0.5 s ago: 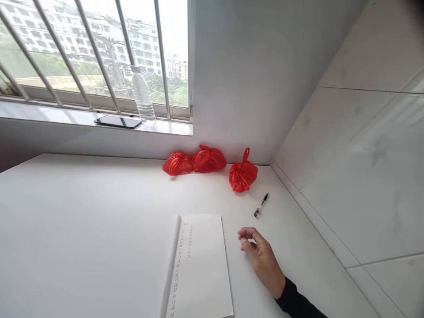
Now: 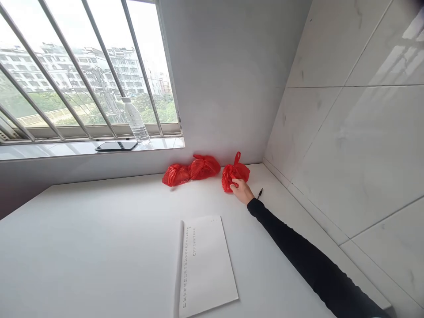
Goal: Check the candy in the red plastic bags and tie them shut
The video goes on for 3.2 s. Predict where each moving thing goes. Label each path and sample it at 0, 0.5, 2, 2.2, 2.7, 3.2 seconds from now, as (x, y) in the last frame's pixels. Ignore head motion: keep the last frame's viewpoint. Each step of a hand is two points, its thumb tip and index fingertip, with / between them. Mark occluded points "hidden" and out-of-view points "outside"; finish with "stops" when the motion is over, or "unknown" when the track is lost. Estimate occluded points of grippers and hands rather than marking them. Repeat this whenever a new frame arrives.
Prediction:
red plastic bag: (235, 176) (203, 299) (201, 287) (203, 279) (194, 300) (214, 294)
right hand: (228, 180)/(230, 177) (226, 300)/(206, 260) (243, 243)/(244, 234) (224, 273)/(209, 260) (220, 308)/(231, 314) (223, 310)/outside

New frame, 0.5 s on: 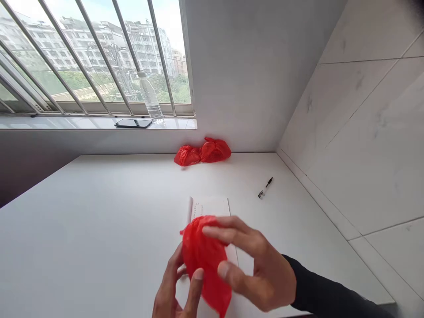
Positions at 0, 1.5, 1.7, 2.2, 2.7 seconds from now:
red plastic bag: (207, 256) (206, 247) (208, 242) (198, 257) (216, 256)
left hand: (201, 268)/(192, 243) (184, 244)/(183, 237) (194, 244)/(186, 224) (176, 255)/(165, 244) (190, 260)/(184, 256)
right hand: (228, 261)/(212, 224) (248, 219)/(250, 211) (227, 240)/(214, 227) (220, 268)/(230, 275) (223, 270)/(228, 283)

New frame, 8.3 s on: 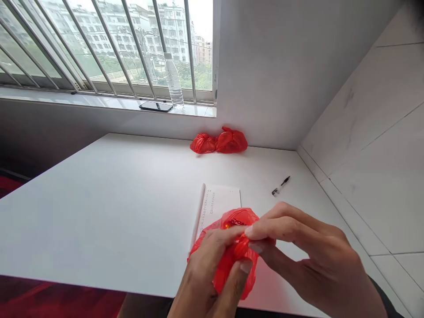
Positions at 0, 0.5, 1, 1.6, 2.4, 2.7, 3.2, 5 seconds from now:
red plastic bag: (229, 247) (220, 267) (218, 264) (223, 259) (223, 249) (230, 245) (224, 249) hidden
left hand: (243, 257)/(240, 228) (284, 293)/(272, 233) (220, 229)/(234, 235) (208, 236)/(220, 226) (192, 259)/(199, 232) (216, 253)/(219, 224) (225, 252)/(228, 225) outside

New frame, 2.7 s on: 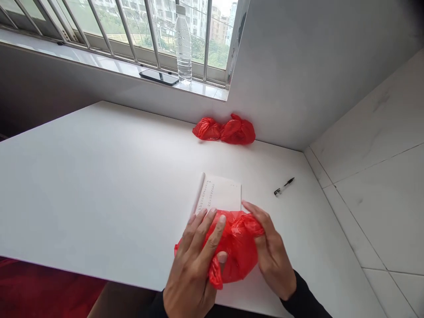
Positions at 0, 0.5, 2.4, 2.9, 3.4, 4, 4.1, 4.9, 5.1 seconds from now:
red plastic bag: (231, 246) (219, 247) hidden hidden hidden hidden hidden hidden hidden
red plastic bag: (207, 129) (207, 129) (207, 129) (207, 129) (207, 129) (212, 123) (213, 121) (241, 184) (238, 174)
left hand: (213, 252)/(221, 222) (220, 248)/(227, 221) (28, 316)/(42, 304) unknown
right hand: (253, 230)/(243, 208) (231, 243)/(225, 217) unknown

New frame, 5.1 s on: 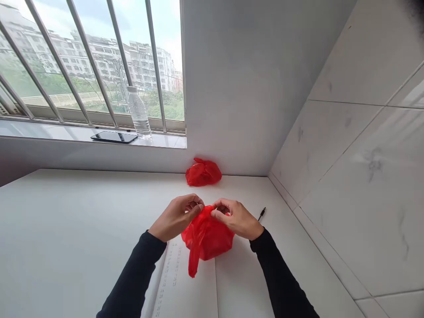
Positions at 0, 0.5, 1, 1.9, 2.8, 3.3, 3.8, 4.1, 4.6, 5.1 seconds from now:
red plastic bag: (208, 234) (215, 219) (203, 210) (210, 211) (206, 214) (213, 215) (215, 220) (218, 222) (213, 219) (208, 216)
left hand: (208, 206)/(204, 213) (201, 203)/(202, 189) (188, 190)/(188, 188) (202, 193)/(191, 184) (197, 194)/(189, 202) (197, 208)/(196, 213) (203, 211)/(200, 222) (211, 219)/(209, 221) (203, 216)/(204, 221) unknown
right hand: (213, 215)/(211, 215) (228, 200)/(224, 201) (226, 197)/(227, 194) (230, 199)/(228, 206) (215, 208)/(209, 210) (222, 220)/(223, 196) (221, 228)/(215, 220) (217, 219)/(219, 213) (216, 218)/(218, 212) (221, 215)/(219, 203)

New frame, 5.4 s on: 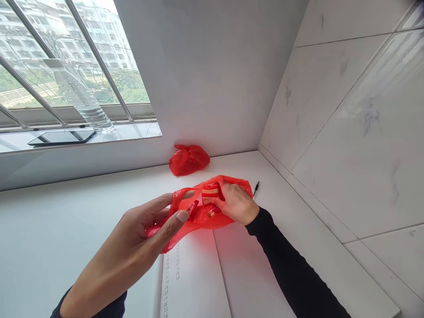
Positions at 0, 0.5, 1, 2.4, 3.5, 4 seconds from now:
red plastic bag: (202, 208) (203, 215) (204, 215) (207, 218) (203, 215) (206, 213)
red and gold candy packet: (211, 202) (215, 212) (202, 219) (196, 223) stops
red and gold candy packet: (210, 192) (214, 199) (200, 207) (196, 212) (190, 215) (194, 213)
left hand: (192, 216)/(192, 206) (183, 219)/(182, 200) (184, 218)/(184, 203) (182, 223)/(188, 216) (178, 222)/(184, 211) unknown
right hand: (217, 199)/(214, 187) (222, 207)/(218, 194) (215, 208)/(206, 196) (220, 207)/(215, 206) (205, 197)/(219, 203) (208, 200)/(215, 204)

